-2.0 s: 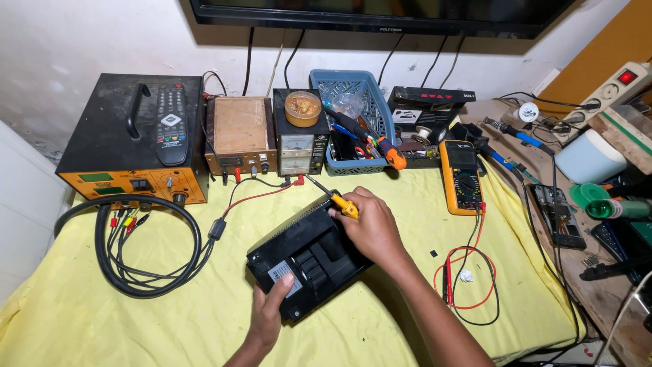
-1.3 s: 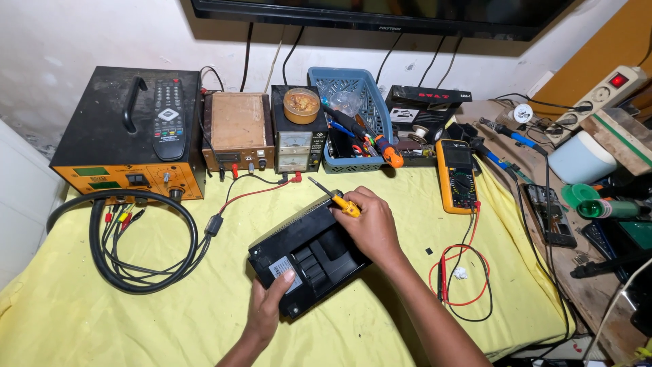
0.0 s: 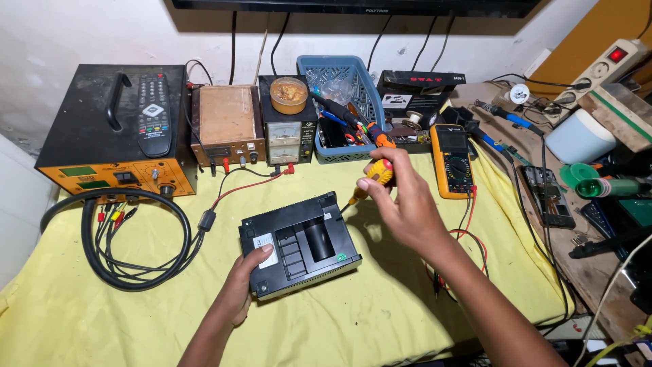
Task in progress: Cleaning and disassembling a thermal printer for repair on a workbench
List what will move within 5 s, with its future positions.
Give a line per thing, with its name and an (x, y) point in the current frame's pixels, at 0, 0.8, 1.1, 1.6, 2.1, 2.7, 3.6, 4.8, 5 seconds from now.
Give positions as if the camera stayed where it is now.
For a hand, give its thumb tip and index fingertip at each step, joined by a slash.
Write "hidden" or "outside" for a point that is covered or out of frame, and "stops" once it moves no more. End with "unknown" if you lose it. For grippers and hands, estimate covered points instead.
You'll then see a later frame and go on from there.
yellow screwdriver: (365, 187) (346, 185) (336, 189) (335, 186) (333, 183) (335, 184) (338, 183) (327, 184) (320, 181)
right hand: (364, 180)/(372, 159) (343, 183)/(347, 169) (323, 196)/(323, 166) (311, 182)/(305, 152) (331, 188)/(319, 156) (334, 185)/(325, 155) (338, 183)/(333, 151) (315, 193)/(311, 152) (319, 185)/(305, 154)

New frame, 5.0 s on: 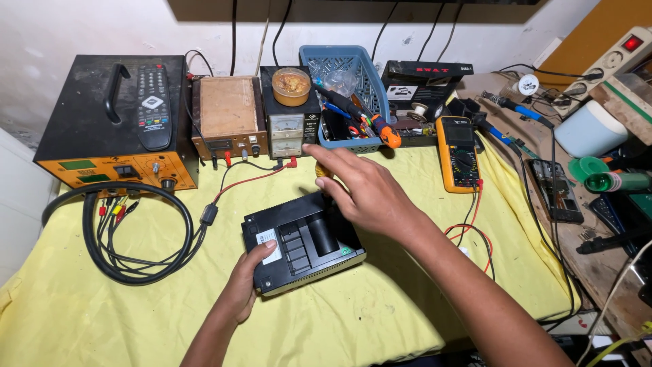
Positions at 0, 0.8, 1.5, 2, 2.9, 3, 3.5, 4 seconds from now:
yellow screwdriver: (324, 175) (328, 178) (327, 188) stops
right hand: (323, 179)/(308, 146) (312, 180)/(310, 156) (315, 176)/(311, 161) (323, 171)/(310, 153) (326, 166)/(315, 150) (323, 167)/(312, 153) (312, 171)/(315, 155) (327, 167)/(311, 153)

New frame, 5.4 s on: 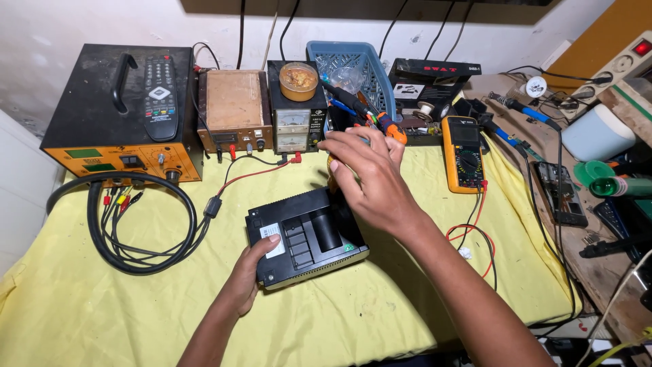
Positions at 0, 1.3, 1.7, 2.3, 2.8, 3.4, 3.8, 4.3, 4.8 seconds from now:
black and blue thermal printer: (307, 238) (306, 239) (305, 237) (303, 232) (298, 199) (304, 214) (302, 217) (308, 218) (309, 215)
yellow screwdriver: (332, 178) (331, 180) (334, 175) (352, 163) (415, 220) (390, 232) (388, 234) (384, 238) (385, 240)
left hand: (276, 237)/(289, 234) (276, 238)/(289, 233) (275, 237)/(289, 235) (273, 234)/(288, 232) (298, 249)/(257, 208) (282, 252)/(306, 216) (285, 244)/(312, 222) (281, 263)/(321, 228) (270, 268)/(319, 228)
right hand: (330, 165)/(320, 150) (331, 167)/(316, 150) (323, 171)/(326, 151) (363, 155)/(359, 134) (425, 236)/(430, 229) (399, 246)/(409, 239) (398, 247)/(406, 239) (395, 250)/(404, 239) (393, 252)/(400, 238)

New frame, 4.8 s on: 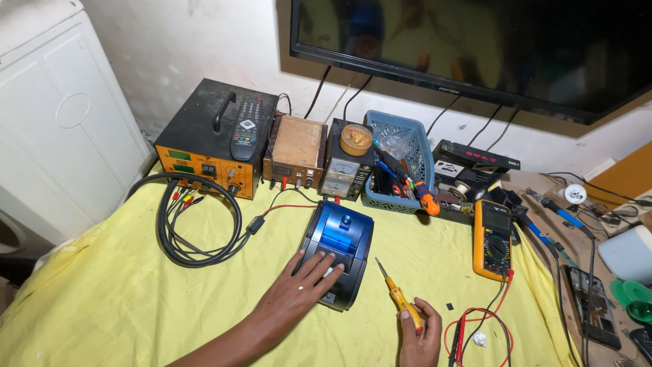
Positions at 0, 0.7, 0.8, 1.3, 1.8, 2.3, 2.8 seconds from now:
left hand: (287, 292)/(342, 266) (301, 333)/(311, 328) (302, 333)/(310, 327) (280, 282)/(260, 241) (295, 276)/(291, 249) (278, 269)/(284, 293) (292, 268)/(273, 298)
right hand: (405, 311)/(414, 300) (391, 317)/(395, 303) (391, 317)/(395, 303) (380, 305)/(416, 278) (358, 296)/(369, 273) (393, 305)/(361, 321) (388, 295)/(365, 331)

